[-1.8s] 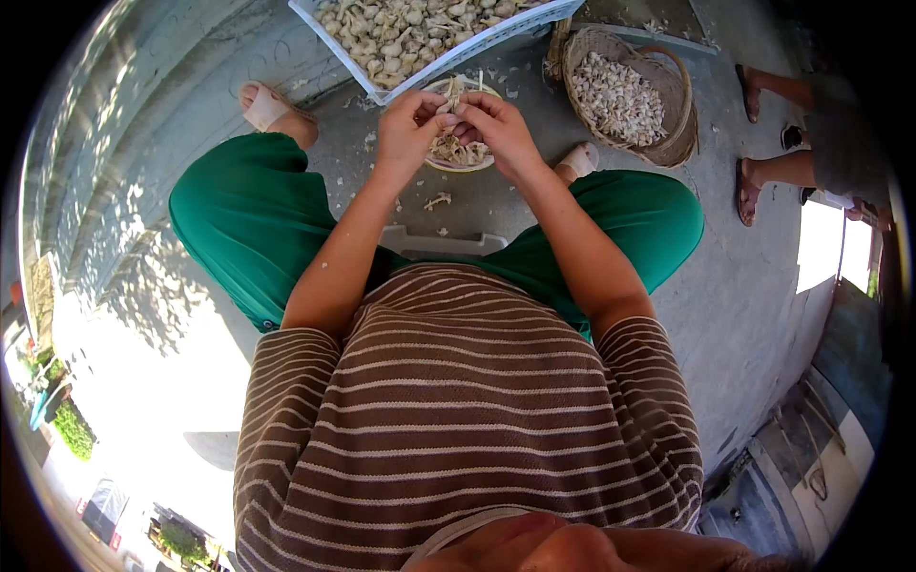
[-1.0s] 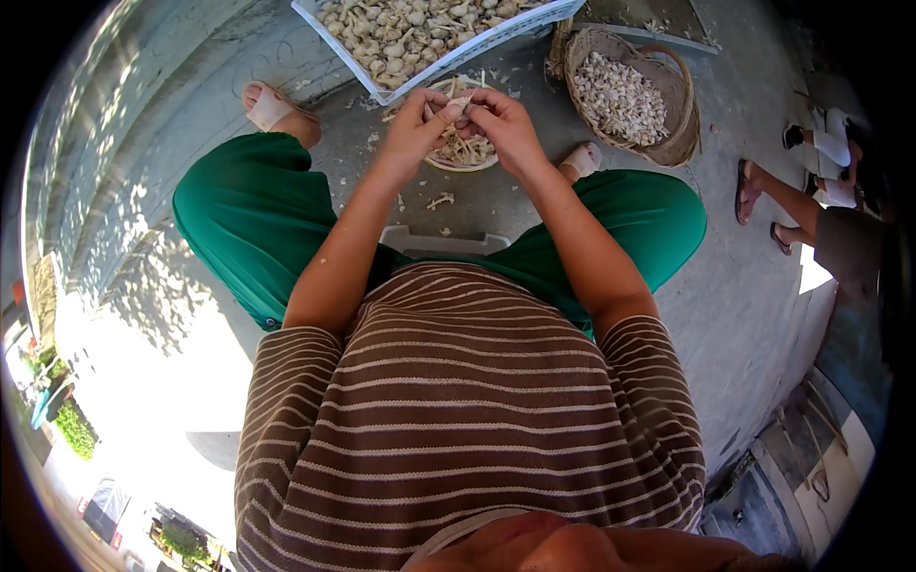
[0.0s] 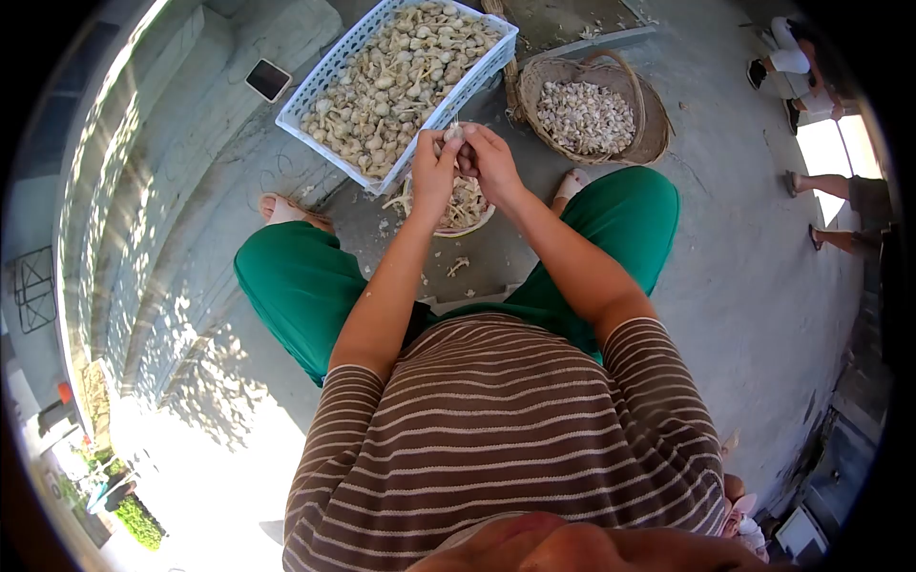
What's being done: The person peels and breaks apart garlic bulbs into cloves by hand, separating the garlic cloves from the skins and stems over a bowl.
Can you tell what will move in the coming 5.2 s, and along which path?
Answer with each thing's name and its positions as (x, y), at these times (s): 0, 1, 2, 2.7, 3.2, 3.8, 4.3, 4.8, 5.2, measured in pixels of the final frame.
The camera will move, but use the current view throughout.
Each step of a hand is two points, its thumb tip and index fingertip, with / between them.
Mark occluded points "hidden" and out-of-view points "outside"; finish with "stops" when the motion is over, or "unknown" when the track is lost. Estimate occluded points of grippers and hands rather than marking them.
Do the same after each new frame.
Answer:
partly split garlic bulb: (454, 136) (546, 78) (536, 70) (492, 119) (459, 134) (440, 152) (435, 151) (440, 158) (439, 164)
left hand: (459, 141)/(450, 142) (532, 72)/(532, 78) (533, 75)/(532, 68) (456, 109)/(460, 113) (441, 165)/(440, 166) (426, 146)/(431, 153) (417, 144)/(424, 149) (435, 161)/(429, 155) (417, 151)/(427, 151)
right hand: (468, 128)/(455, 137) (561, 77)/(553, 85) (543, 76)/(535, 74) (505, 104)/(493, 108) (468, 127)/(460, 125) (450, 139)/(447, 147) (462, 133)/(443, 136) (450, 153)/(443, 143) (458, 144)/(453, 141)

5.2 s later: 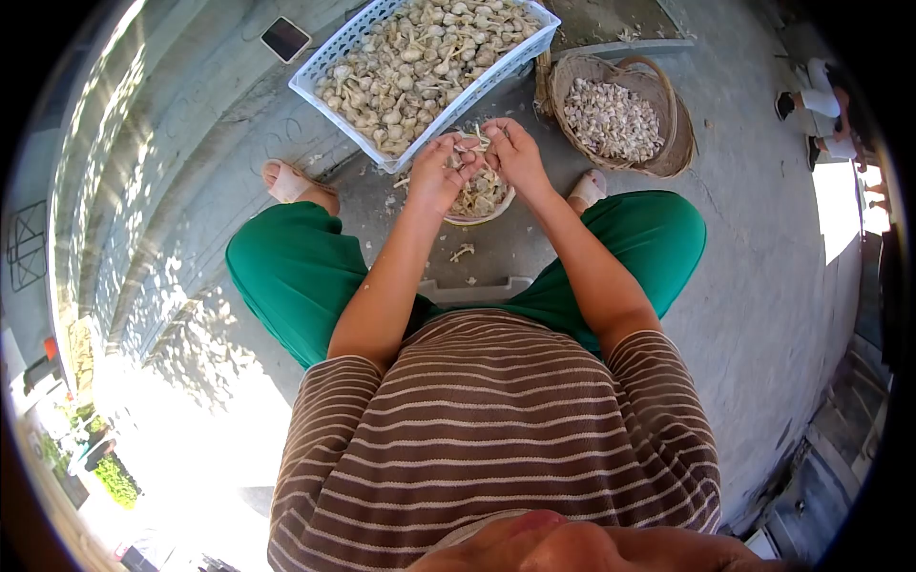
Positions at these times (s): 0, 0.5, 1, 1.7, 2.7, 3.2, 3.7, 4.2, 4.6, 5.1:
garlic bulb with dry stem: hidden hidden hidden hidden (464, 37) (474, 37) (478, 47) (488, 62) (482, 75) (471, 41)
left hand: (445, 138)/(456, 138) (472, 140)/(485, 137) (403, 118)/(404, 113) (398, 117)/(399, 107) (479, 54)/(461, 34) (477, 53)/(464, 27) (465, 42)/(472, 34) (471, 50)/(485, 49) (467, 58)/(491, 61) (448, 33)/(454, 24)
right hand: (490, 136)/(485, 132) (486, 145)/(471, 145) (602, 115)/(587, 109) (481, 125)/(471, 126) (483, 30)/(481, 34) (494, 36)/(495, 39) (489, 31)/(496, 39) (494, 38)/(503, 48) (517, 37)/(515, 51) (489, 61)/(485, 34)

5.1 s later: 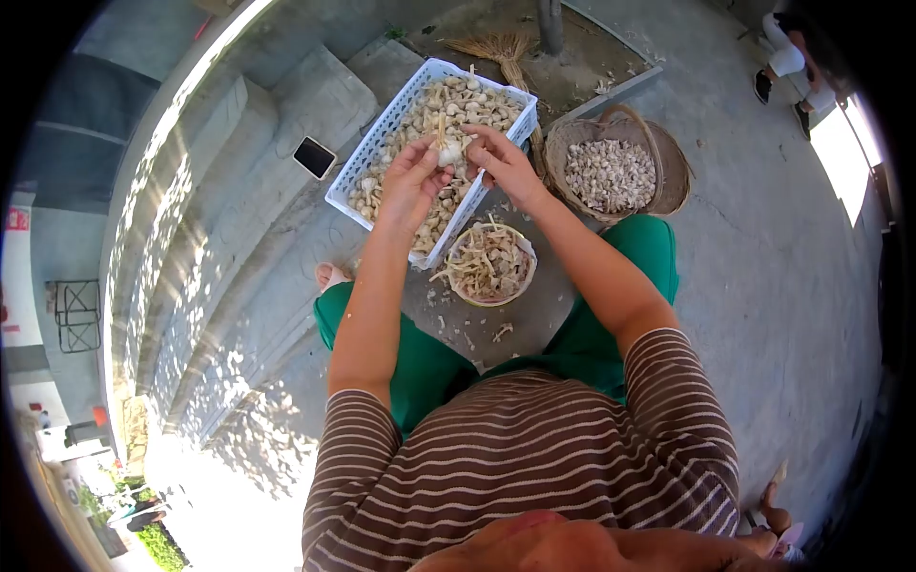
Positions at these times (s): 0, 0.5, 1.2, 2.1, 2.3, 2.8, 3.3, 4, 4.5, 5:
garlic bulb with dry stem: (449, 152) (499, 99) (534, 73) (550, 77) (554, 77) (546, 85) (557, 76) (492, 124) (441, 220) (432, 227)
left hand: (430, 150)/(435, 140) (497, 88)/(493, 93) (528, 55)/(529, 63) (541, 54)/(530, 70) (540, 51)/(530, 72) (544, 61)/(529, 76) (538, 49)/(556, 70) (484, 95)/(497, 104) (433, 203)/(445, 215) (424, 210)/(435, 215)
right hand: (466, 165)/(460, 142) (493, 113)/(494, 85) (545, 82)/(542, 61) (547, 87)/(557, 62) (554, 83)/(562, 64) (536, 89)/(557, 76) (593, 75)/(572, 71) (535, 95)/(521, 100) (443, 211)/(437, 199) (433, 214)/(450, 218)

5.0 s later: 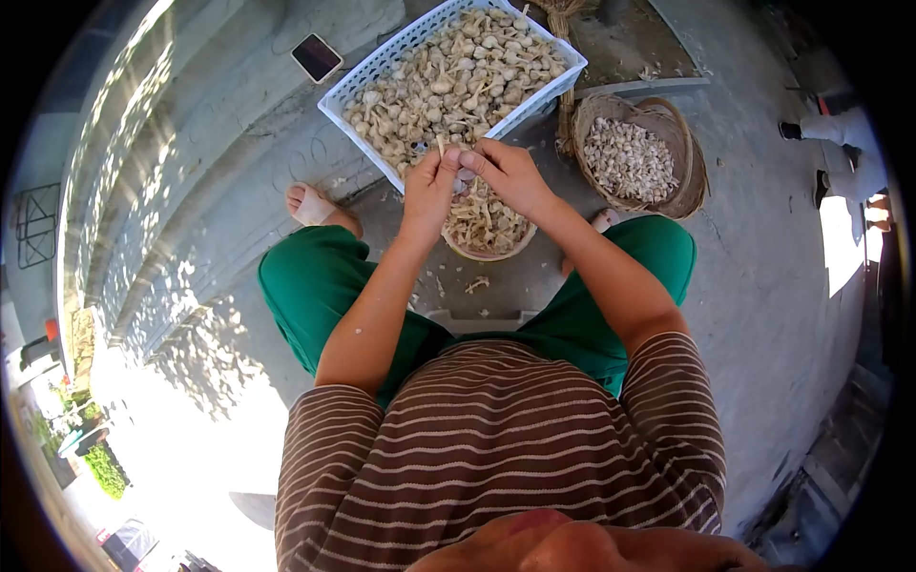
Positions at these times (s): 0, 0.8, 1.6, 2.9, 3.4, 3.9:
garlic bulb with dry stem: (458, 172) (467, 181) (457, 171) (478, 179) (481, 179) (486, 187)
left hand: (455, 151)/(464, 158) (457, 159)/(473, 170) (437, 154)/(464, 166) (492, 183)/(488, 177) (496, 183)/(491, 178) (500, 183)/(496, 178)
right hand: (466, 158)/(481, 167) (487, 167)/(483, 179) (508, 163)/(499, 179) (500, 180)/(492, 165) (508, 179)/(501, 168) (510, 179)/(504, 171)

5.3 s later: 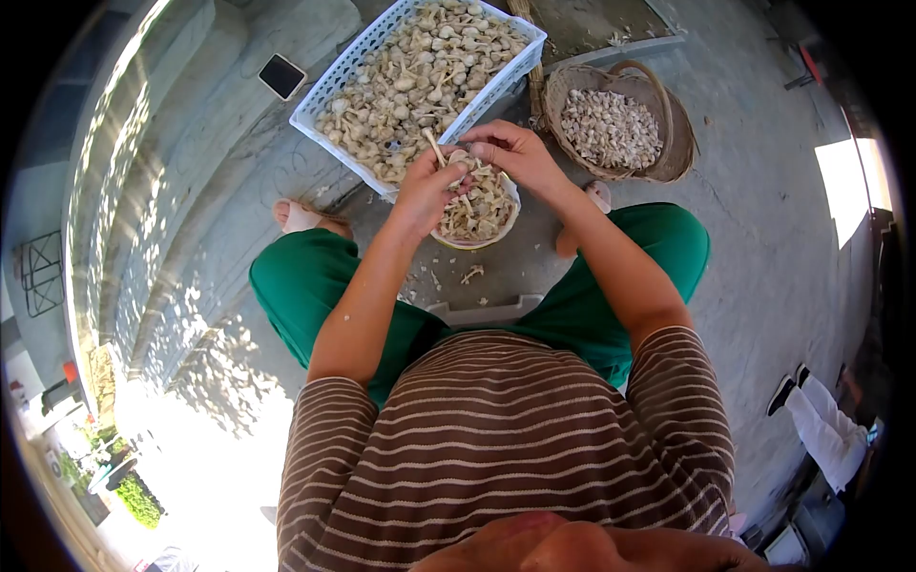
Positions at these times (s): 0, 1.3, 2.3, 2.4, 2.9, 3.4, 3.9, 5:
garlic bulb with dry stem: (451, 164) (454, 173) (442, 172) (441, 173) (420, 173) (444, 166) (454, 171) (435, 169)
left hand: (462, 164)/(462, 153) (467, 174)/(468, 165) (450, 157)/(455, 149) (450, 155)/(453, 148) (407, 149)/(429, 146) (438, 157)/(443, 144) (460, 172)/(464, 158) (417, 154)/(440, 160)
right hand: (479, 146)/(469, 139) (469, 154)/(460, 151) (584, 87)/(565, 81) (564, 92)/(544, 89) (475, 155)/(472, 147) (452, 161)/(450, 144) (458, 149)/(454, 149) (449, 158)/(451, 165)

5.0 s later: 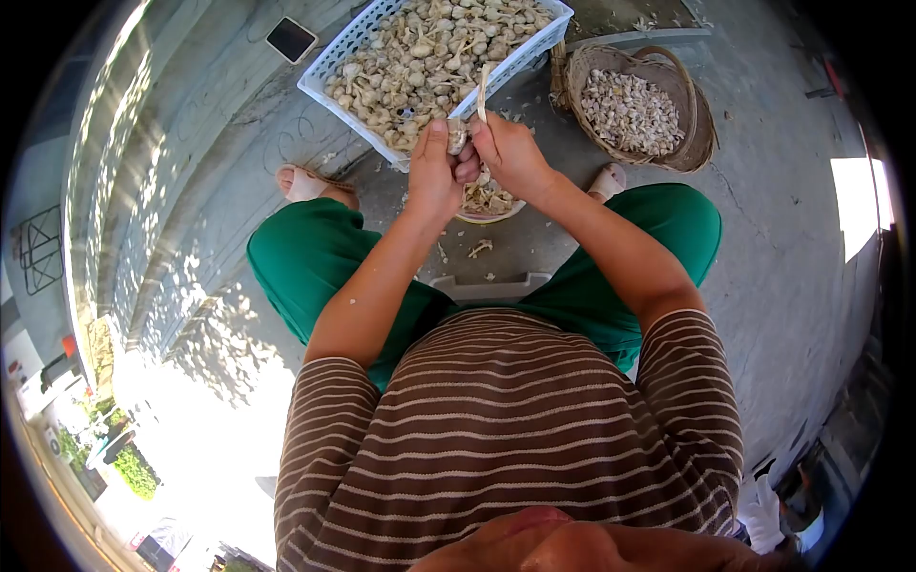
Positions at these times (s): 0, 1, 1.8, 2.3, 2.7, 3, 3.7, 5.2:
left hand: (437, 120)/(462, 129) (461, 139)/(459, 118) (465, 140)/(453, 126) (467, 136)/(459, 126) (472, 142)/(468, 126) (468, 146)/(473, 132) (467, 135)/(460, 122) (456, 131)/(459, 127)
right hand: (473, 127)/(474, 134) (474, 138)/(467, 119) (481, 136)/(471, 121) (594, 71)/(593, 63) (479, 143)/(478, 127) (484, 132)/(480, 126) (486, 128)/(481, 118) (489, 128)/(492, 134)

